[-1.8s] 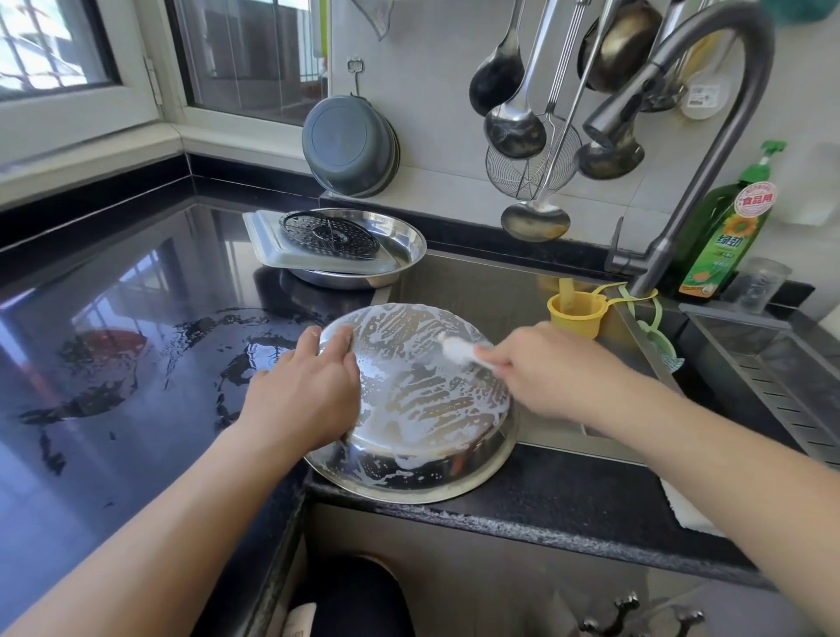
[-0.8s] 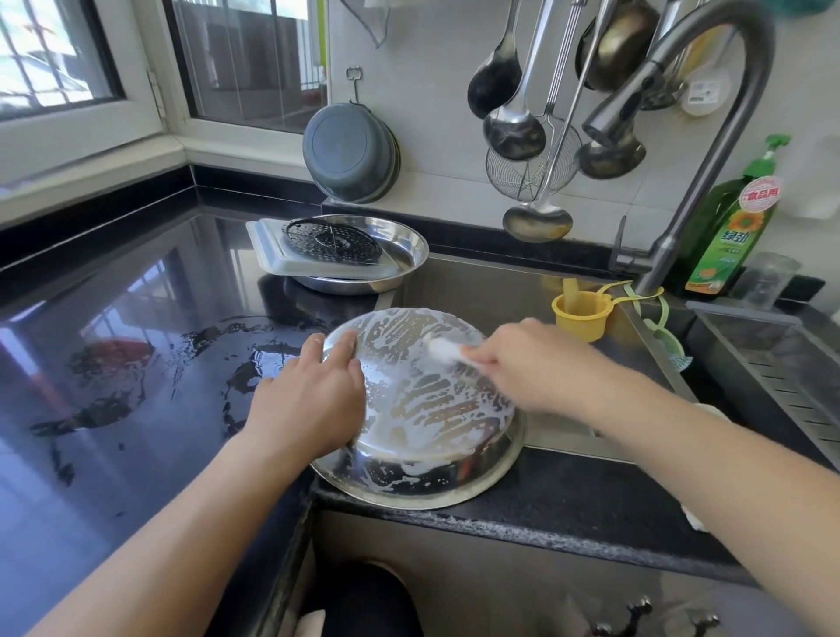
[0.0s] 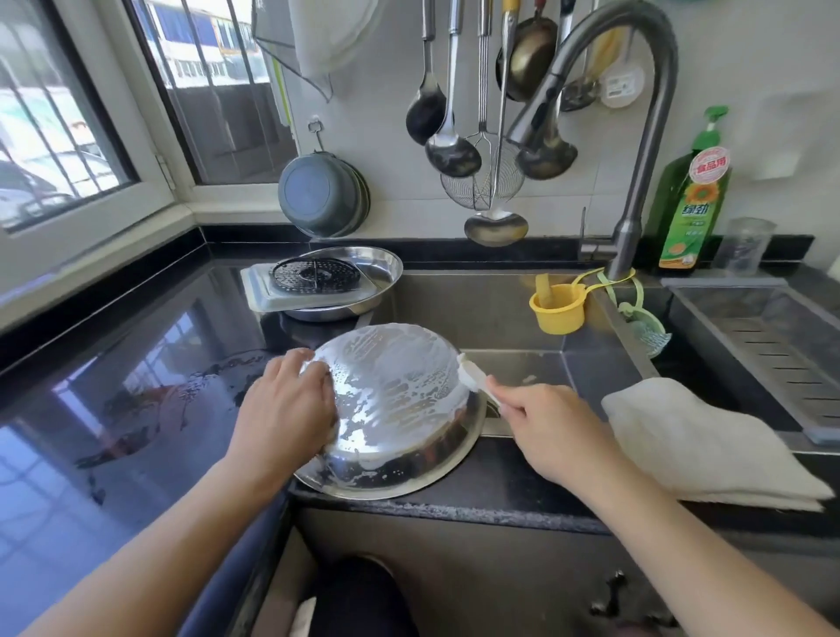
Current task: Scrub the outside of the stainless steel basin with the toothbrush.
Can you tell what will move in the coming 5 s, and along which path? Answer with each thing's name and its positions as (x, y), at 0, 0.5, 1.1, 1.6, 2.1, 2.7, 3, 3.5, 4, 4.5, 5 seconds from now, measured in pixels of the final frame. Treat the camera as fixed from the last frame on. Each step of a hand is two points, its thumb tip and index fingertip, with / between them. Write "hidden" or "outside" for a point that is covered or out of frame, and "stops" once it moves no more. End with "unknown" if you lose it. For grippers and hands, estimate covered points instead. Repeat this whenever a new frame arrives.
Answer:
stainless steel basin: (390, 405) (389, 423) (382, 422) (421, 387) (470, 321) (484, 328) (469, 320) (470, 323) (483, 328) (490, 345) (491, 346)
white toothbrush: (482, 384) (462, 428) (462, 424) (519, 367) (518, 333) (510, 323) (507, 325) (510, 326) (504, 326) (497, 322) (495, 302)
left hand: (321, 379)/(318, 387) (346, 384)/(361, 404) (333, 442)/(349, 446) (383, 378)/(397, 375) (441, 315)/(450, 321) (448, 322)/(453, 322) (448, 316)/(453, 316) (456, 318)/(463, 319) (486, 343)/(493, 330) (478, 336)/(491, 328) (472, 340)/(492, 329)
right hand: (503, 395)/(474, 369) (499, 463)/(466, 421) (491, 446)/(460, 412) (542, 399)/(522, 358) (539, 355)/(518, 326) (526, 341)/(514, 320) (526, 343)/(515, 325) (525, 343)/(513, 325) (518, 343)/(504, 322) (513, 331)/(497, 312) (518, 305)/(496, 290)

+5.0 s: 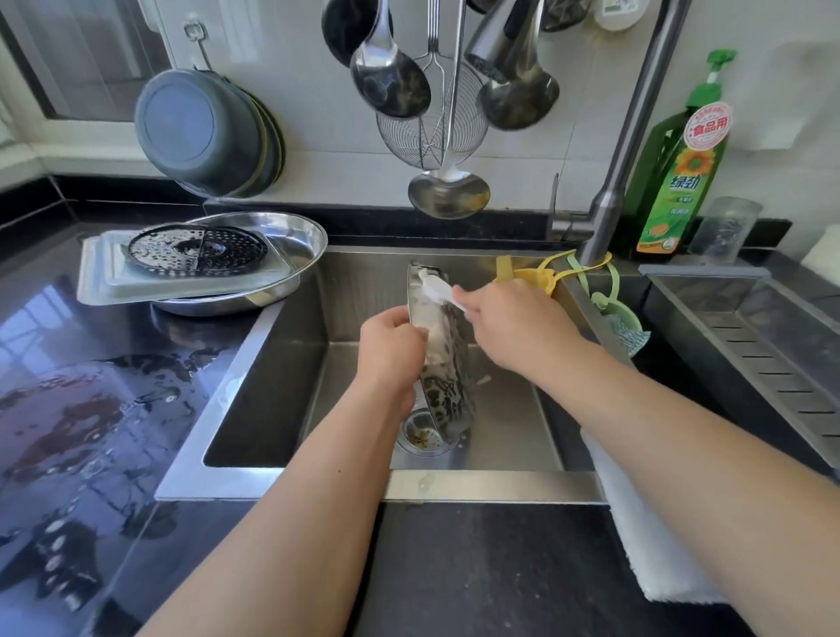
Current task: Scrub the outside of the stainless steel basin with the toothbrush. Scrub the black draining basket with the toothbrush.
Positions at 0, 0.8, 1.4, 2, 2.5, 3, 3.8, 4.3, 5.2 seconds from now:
stainless steel basin: (440, 357) (428, 346) (404, 332) (403, 336) (421, 366) (421, 398) (400, 422) stops
white toothbrush: (446, 294) (452, 323) (466, 328) (465, 323) (513, 316) (511, 312) (453, 309) (332, 276) (486, 251)
black perforated draining basket: (198, 250) (198, 250) (198, 250) (198, 250) (198, 250) (198, 250) (198, 250) (200, 247) (372, 281)
left hand: (416, 346)/(442, 330) (409, 339)/(412, 319) (378, 327)/(386, 321) (360, 309)/(373, 316) (416, 316)/(414, 318) (426, 440)/(423, 444) (300, 361)/(321, 372) (199, 280)/(205, 256) (328, 309)/(341, 280)
right hand: (477, 299)/(449, 277) (474, 331)/(453, 310) (487, 340)/(469, 322) (487, 338)/(467, 322) (530, 331)/(513, 329) (530, 326)/(513, 324) (472, 325)/(460, 333) (355, 290)/(346, 304) (500, 278)/(486, 278)

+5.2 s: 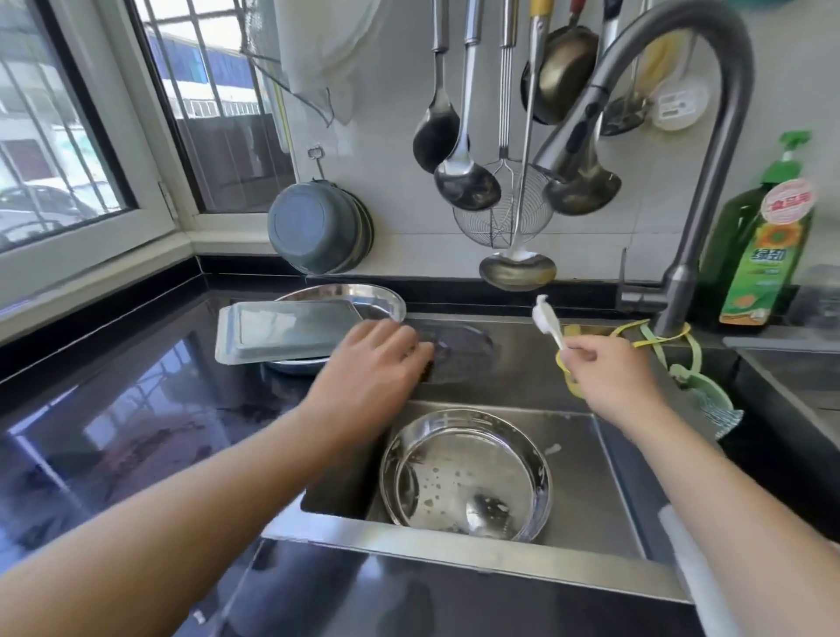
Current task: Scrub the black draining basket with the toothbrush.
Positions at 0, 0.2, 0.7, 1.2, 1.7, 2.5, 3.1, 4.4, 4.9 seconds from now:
white toothbrush: (553, 326) (574, 341) (547, 359) (512, 351) (479, 357) (463, 370) (470, 375) (507, 342) (475, 352)
black perforated draining basket: (446, 352) (491, 405) (487, 401) (509, 414) (505, 418) (499, 411) (488, 406) (496, 406) (497, 407)
left hand: (408, 377)/(420, 350) (436, 416)/(452, 387) (441, 411)/(469, 378) (459, 398)/(455, 366) (463, 387)/(481, 380) (462, 395)/(482, 379) (452, 384)/(469, 364) (457, 385)/(477, 363) (459, 382)/(477, 363)
right hand: (568, 352)/(553, 350) (591, 364)/(582, 376) (569, 381)/(560, 390) (536, 368)/(513, 330) (510, 383)/(483, 345) (491, 393)/(463, 361) (496, 395)/(470, 366) (532, 371)/(512, 332) (502, 385)/(481, 341)

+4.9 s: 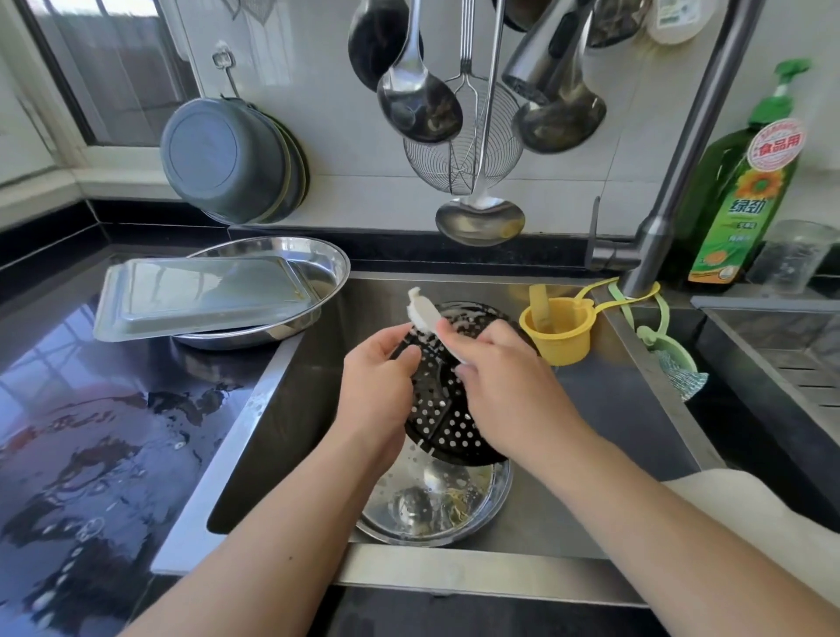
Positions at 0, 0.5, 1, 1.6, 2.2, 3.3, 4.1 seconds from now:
white toothbrush: (430, 319) (489, 310) (452, 326) (469, 314) (473, 320) (447, 353) (454, 355)
black perforated draining basket: (455, 382) (444, 369) (440, 370) (445, 371) (441, 368) (425, 361) (420, 358)
left hand: (412, 355)/(432, 332) (392, 346)/(412, 321) (387, 347)/(406, 324) (394, 345)/(410, 321) (387, 341)/(405, 319) (369, 338)/(385, 318) (367, 332)/(385, 312)
right hand: (462, 358)/(437, 306) (515, 347)/(499, 297) (490, 357)/(459, 314) (500, 352)/(476, 302) (508, 351)/(478, 305) (490, 372)/(451, 342) (495, 375)/(459, 348)

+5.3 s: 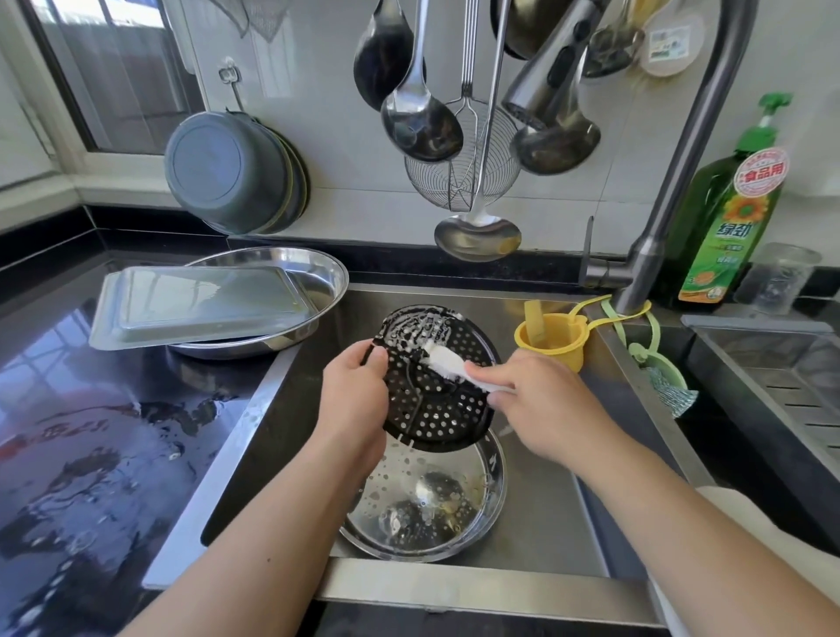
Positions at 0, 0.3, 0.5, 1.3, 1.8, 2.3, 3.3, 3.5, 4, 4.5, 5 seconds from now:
white toothbrush: (455, 365) (464, 353) (487, 334) (494, 332) (491, 357) (490, 377) (477, 362) (455, 375) (487, 356) (486, 355) (485, 320)
black perforated draining basket: (432, 377) (430, 377) (449, 381) (431, 378) (412, 369) (423, 384) (407, 363) (410, 367) (423, 371) (422, 372) (430, 354)
left hand: (379, 354)/(409, 351) (368, 351)/(402, 343) (383, 354)/(412, 345) (371, 347)/(398, 338) (355, 340)/(377, 330) (366, 349)/(392, 342) (350, 331)/(360, 321) (352, 335)/(367, 327) (369, 342)/(392, 335) (369, 348)/(389, 342) (401, 379)/(415, 362)
right hand: (488, 384)/(459, 355) (496, 374)/(471, 345) (517, 355)/(497, 326) (525, 352)/(504, 324) (522, 375)/(500, 352) (528, 379)/(501, 365) (509, 372)/(488, 359) (491, 388)/(462, 376) (521, 368)/(497, 346) (517, 374)/(493, 348) (512, 349)/(501, 307)

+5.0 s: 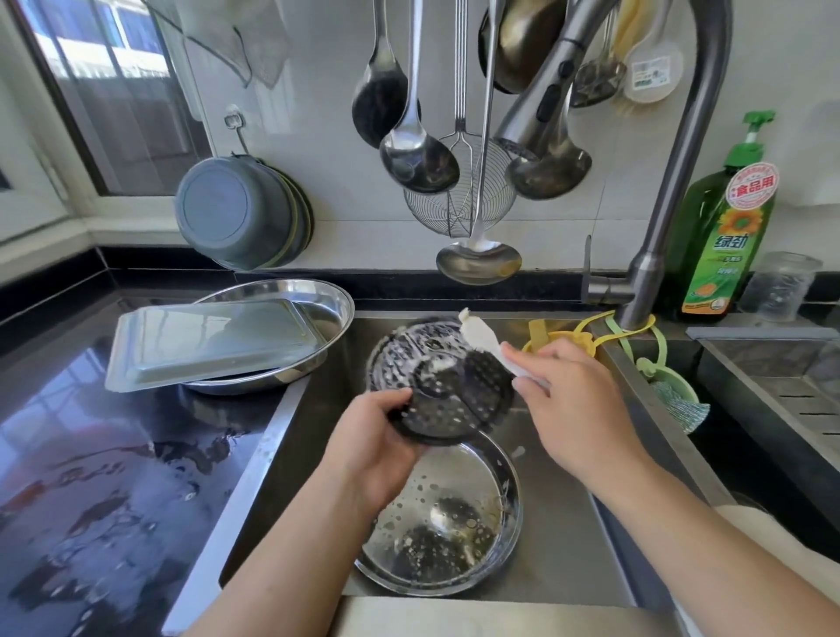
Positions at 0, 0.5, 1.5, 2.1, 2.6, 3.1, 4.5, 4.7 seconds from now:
white toothbrush: (491, 344) (499, 346) (488, 368) (477, 382) (467, 376) (450, 379) (458, 366) (424, 398)
black perforated draining basket: (438, 380) (432, 373) (449, 379) (433, 376) (441, 374) (431, 365) (432, 350) (398, 348)
left hand: (411, 406)/(424, 388) (413, 402)/(412, 368) (403, 380)/(420, 360) (389, 380)/(403, 360) (397, 376)/(416, 360) (420, 395)/(419, 355) (413, 372)/(432, 352) (378, 366)/(388, 348)
right hand: (520, 372)/(506, 331) (526, 372)/(513, 336) (517, 384)/(497, 354) (508, 400)/(485, 370) (494, 401)/(472, 369) (468, 411)/(454, 365) (465, 402)/(462, 362) (456, 425)/(431, 392)

